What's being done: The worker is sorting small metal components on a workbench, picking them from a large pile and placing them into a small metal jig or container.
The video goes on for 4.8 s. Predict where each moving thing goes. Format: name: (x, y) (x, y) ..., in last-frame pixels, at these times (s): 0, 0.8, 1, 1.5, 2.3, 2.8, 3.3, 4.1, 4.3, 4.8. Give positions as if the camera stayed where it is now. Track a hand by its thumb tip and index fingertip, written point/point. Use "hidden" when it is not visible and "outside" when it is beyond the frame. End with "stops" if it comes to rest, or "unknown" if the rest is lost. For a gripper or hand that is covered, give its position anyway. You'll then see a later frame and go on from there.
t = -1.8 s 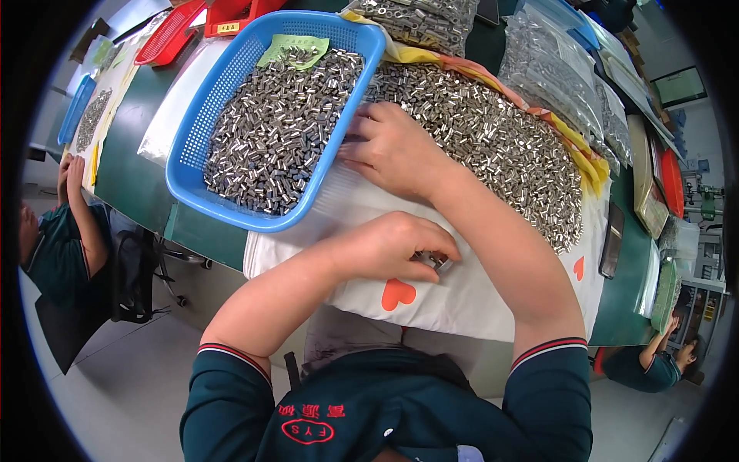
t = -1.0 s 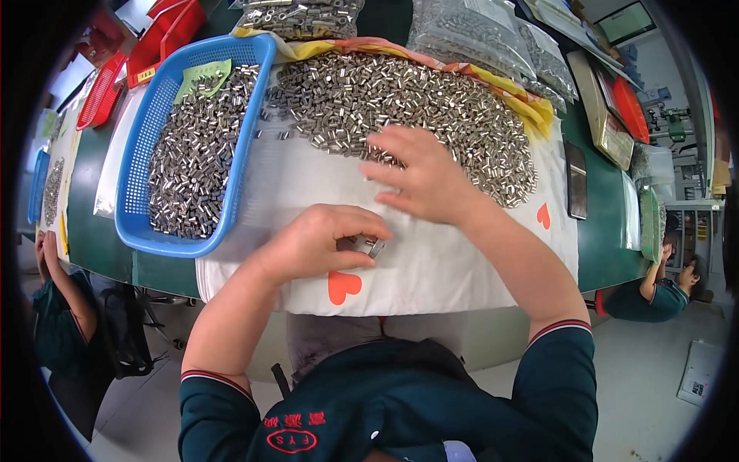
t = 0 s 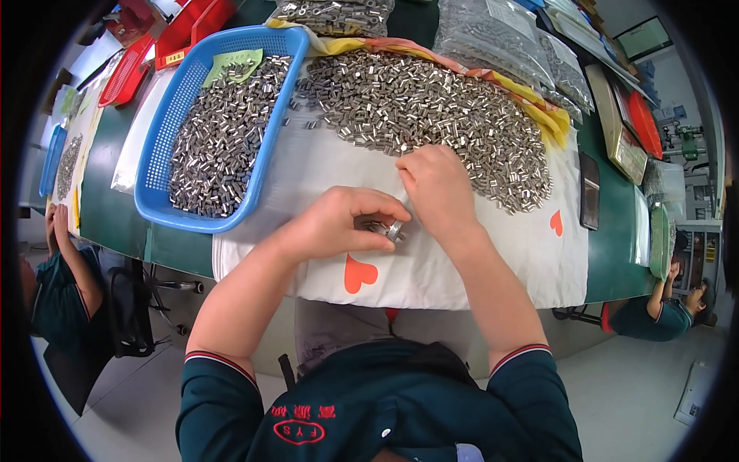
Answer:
round metal ring gauge: (395, 231) (386, 177) (383, 180) (386, 187) (394, 211) (386, 193) (382, 184) (383, 203) (391, 212) (393, 198)
left hand: (387, 246)/(403, 217) (382, 196)/(386, 164) (380, 197)/(385, 166) (384, 204)/(388, 174) (390, 230)/(400, 199) (386, 212)/(393, 183) (381, 200)/(386, 172) (385, 220)/(392, 191) (387, 232)/(396, 199) (388, 218)/(395, 188)
right hand: (406, 170)/(405, 165) (399, 188)/(396, 177) (396, 186)/(398, 176) (399, 193)/(403, 188) (417, 166)/(415, 160) (412, 175)/(413, 169) (396, 190)/(398, 184) (423, 174)/(426, 167) (435, 168)/(436, 163) (426, 175)/(428, 170)

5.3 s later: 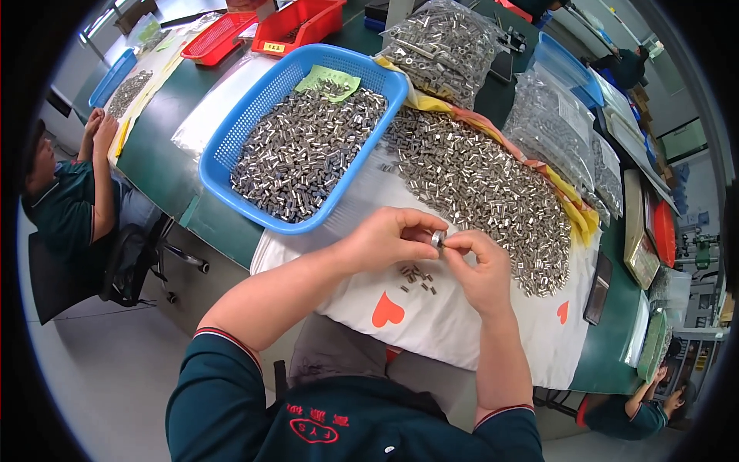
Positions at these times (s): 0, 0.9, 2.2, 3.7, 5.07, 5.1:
round metal ring gauge: (438, 239) (429, 244) (431, 241) (437, 253) stops
left hand: (431, 254)/(440, 229) (425, 258)/(435, 234) (425, 258)/(436, 233) (429, 269)/(442, 243) stops
right hand: (446, 250)/(450, 243) (440, 250)/(444, 250) (452, 247)/(453, 240) (448, 231)/(449, 222) (460, 233)/(464, 225) (457, 231)/(462, 223)

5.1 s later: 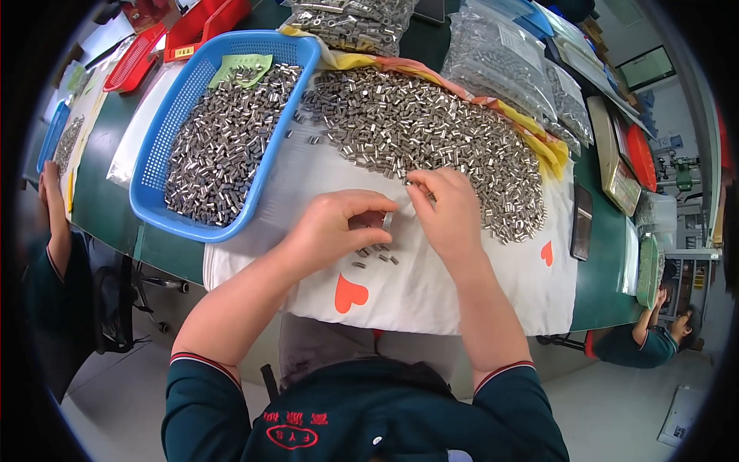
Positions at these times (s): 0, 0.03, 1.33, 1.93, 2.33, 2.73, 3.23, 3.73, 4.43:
round metal ring gauge: (388, 221) (388, 220) (381, 211) (383, 214) (379, 205) (378, 209) (382, 213) (379, 210) (378, 206)
small metal sleeve: (409, 182) (407, 180) (388, 212) hidden hidden hidden hidden hidden hidden
right hand: (411, 191)/(415, 181) (408, 189)/(412, 179) (396, 217)/(396, 208) (412, 196)/(410, 188) (396, 214)/(394, 206) (393, 216)/(392, 209) (406, 196)/(407, 181) (403, 204)/(401, 198) (390, 212)/(390, 197)

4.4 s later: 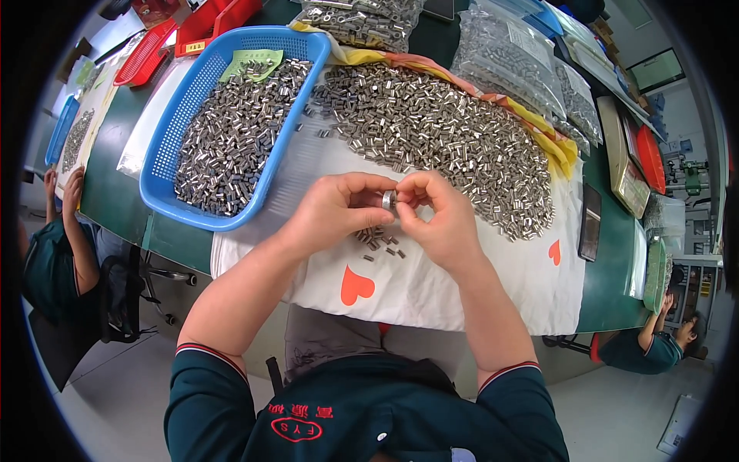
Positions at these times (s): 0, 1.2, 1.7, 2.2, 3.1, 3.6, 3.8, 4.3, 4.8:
small metal sleeve: hidden hidden (427, 191) (398, 205) hidden hidden hidden hidden hidden
small metal sleeve: hidden hidden hidden hidden (420, 180) (397, 203) (398, 202) hidden hidden
right hand: (401, 205)/(401, 191) (427, 190)/(432, 184) (430, 193)/(434, 188) (405, 211)/(408, 205) (427, 184)/(427, 180) (406, 209)/(406, 202) (405, 209)/(404, 200) (409, 209)/(406, 198) (418, 189)/(418, 183)

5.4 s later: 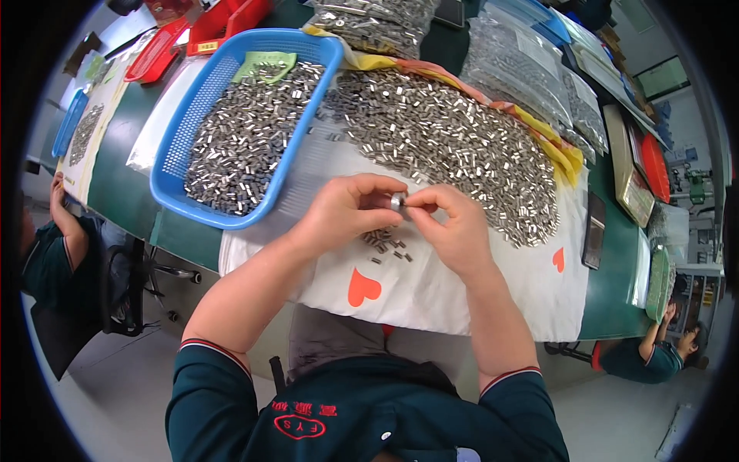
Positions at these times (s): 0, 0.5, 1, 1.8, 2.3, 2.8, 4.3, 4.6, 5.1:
round metal ring gauge: (397, 202) (420, 203) (431, 209) (426, 210) (423, 199) (407, 209) (405, 209) stops
left hand: (401, 217)/(405, 190) (417, 222)/(420, 191) (421, 230)/(429, 201) (420, 230)/(428, 200) (422, 219)/(425, 187) (406, 223)/(412, 197) (404, 225)/(409, 198) stops
right hand: (418, 210)/(418, 203) (430, 208)/(431, 205) (445, 195)/(442, 185) (442, 194)/(446, 187) (433, 207)/(434, 203) (422, 214)/(420, 205) (420, 219)/(422, 213) stops

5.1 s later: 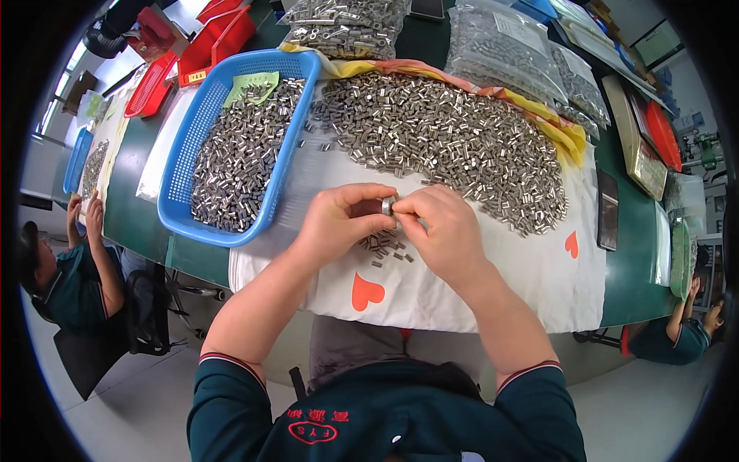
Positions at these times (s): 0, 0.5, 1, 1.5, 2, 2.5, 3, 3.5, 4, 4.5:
round metal ring gauge: (388, 207) (387, 206) (385, 207) (372, 206) (373, 201) (380, 190) (382, 210) (365, 213) (343, 199) (329, 195)
left hand: (390, 221)/(392, 193) (389, 222)/(391, 193) (386, 221)/(387, 192) (372, 222)/(376, 193) (379, 215)/(379, 189) (378, 196)/(386, 174) (382, 225)/(385, 196) (360, 230)/(365, 197) (335, 210)/(345, 183) (327, 199)/(333, 178)
right hand: (403, 215)/(406, 213) (405, 214)/(403, 206) (401, 213)/(404, 206) (390, 213)/(395, 206) (396, 209)/(396, 202) (649, 119)/(644, 103) (401, 218)/(402, 209) (383, 219)/(389, 217) (561, 183)/(571, 174) (547, 172)/(548, 163)

